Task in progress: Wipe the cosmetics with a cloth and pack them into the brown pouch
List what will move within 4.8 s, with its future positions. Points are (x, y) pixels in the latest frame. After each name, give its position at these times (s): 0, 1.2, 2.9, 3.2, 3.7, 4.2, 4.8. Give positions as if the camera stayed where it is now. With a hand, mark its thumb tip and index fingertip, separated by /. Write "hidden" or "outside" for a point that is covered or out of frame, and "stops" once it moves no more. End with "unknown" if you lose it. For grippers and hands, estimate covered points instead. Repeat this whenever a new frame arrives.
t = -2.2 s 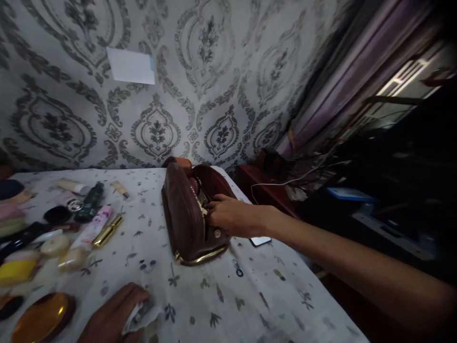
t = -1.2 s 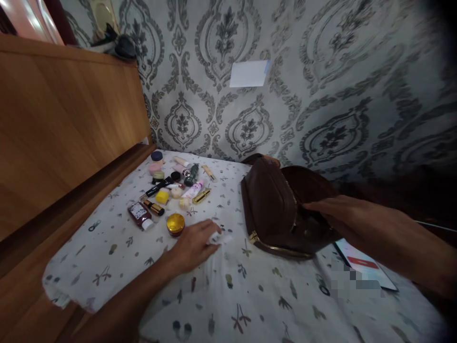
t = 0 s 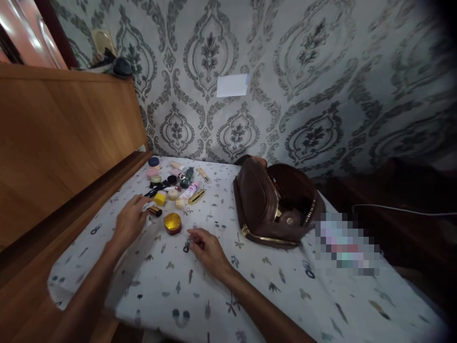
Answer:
white cloth: (147, 205) (186, 219) hidden (196, 244) (218, 236) (202, 232) (219, 248)
dark red bottle with white cap: hidden (205, 240) (202, 239) (204, 238) (220, 228) (214, 232) hidden
left hand: (147, 207)/(154, 201) (198, 215)/(195, 218) unknown
right hand: (191, 245)/(185, 234) (202, 239)/(199, 231) (211, 240)/(199, 242) (208, 243)/(204, 234) (222, 227)/(214, 224) (217, 232)/(209, 235) unknown

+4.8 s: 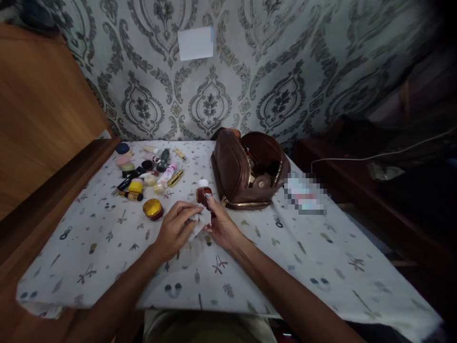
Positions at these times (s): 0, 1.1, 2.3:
white cloth: (199, 222) (187, 214) (198, 224)
left hand: (194, 219)/(203, 207) (186, 208)/(190, 198) (194, 215)/(196, 201)

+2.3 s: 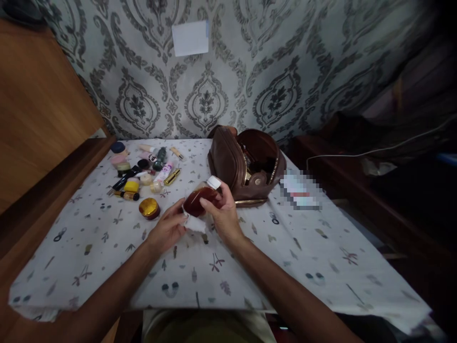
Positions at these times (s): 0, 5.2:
dark red bottle with white cap: (201, 199) (258, 173)
right hand: (200, 199)/(211, 181) (262, 176)/(254, 173)

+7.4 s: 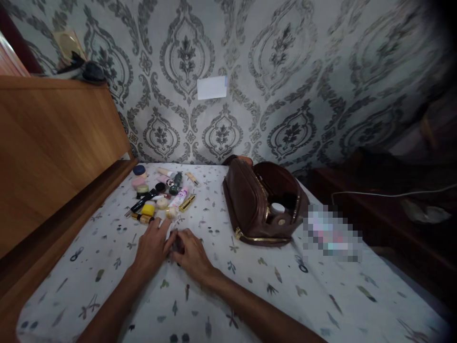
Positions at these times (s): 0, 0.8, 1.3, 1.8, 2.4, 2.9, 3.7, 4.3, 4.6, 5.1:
white cloth: (169, 232) (164, 239) (166, 239) (167, 238) (170, 236) (165, 235) (168, 235) (171, 241) (169, 234) (166, 239)
red jar with gold lid: (177, 245) (169, 248) (172, 237) (179, 234) (186, 230) (177, 231) (181, 235) (183, 229) (182, 235) (177, 231)
right hand: (172, 252)/(173, 244) (162, 265)/(168, 240) (165, 253)/(176, 230) (172, 247)/(180, 223) (177, 239)/(182, 222) (171, 242)/(178, 222) (177, 234)/(177, 227) (185, 241)/(182, 217) (179, 244)/(179, 221) (178, 236)/(182, 220)

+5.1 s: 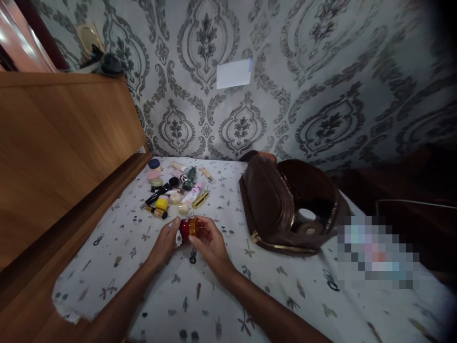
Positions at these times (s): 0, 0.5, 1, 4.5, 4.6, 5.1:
white cloth: (178, 236) (191, 239) (307, 223) (184, 210) (167, 202) (162, 204)
red jar with gold lid: (189, 229) (224, 233) (330, 181) (300, 205) stops
left hand: (182, 217)/(185, 231) (202, 223)/(197, 229) (287, 216)/(308, 214) (184, 207)/(187, 204) (172, 197)/(171, 195) (167, 199)/(162, 193)
right hand: (190, 235)/(195, 219) (226, 247)/(231, 216) (331, 187)/(339, 167) unknown

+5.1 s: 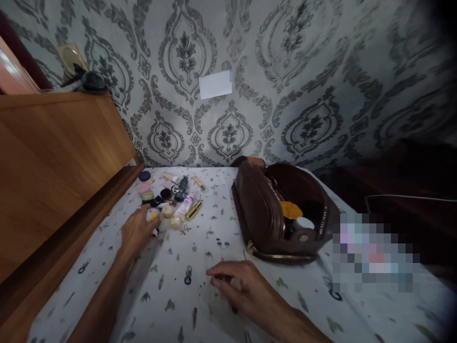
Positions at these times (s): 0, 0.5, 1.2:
white cloth: (152, 220) (215, 256) (206, 266)
small yellow jar: (153, 215) (220, 256) (217, 269)
left hand: (157, 215)/(152, 208) (222, 255)/(218, 238) (213, 255)/(213, 264)
right hand: (215, 280)/(206, 276) (223, 252)/(216, 249) (209, 277)/(209, 260)

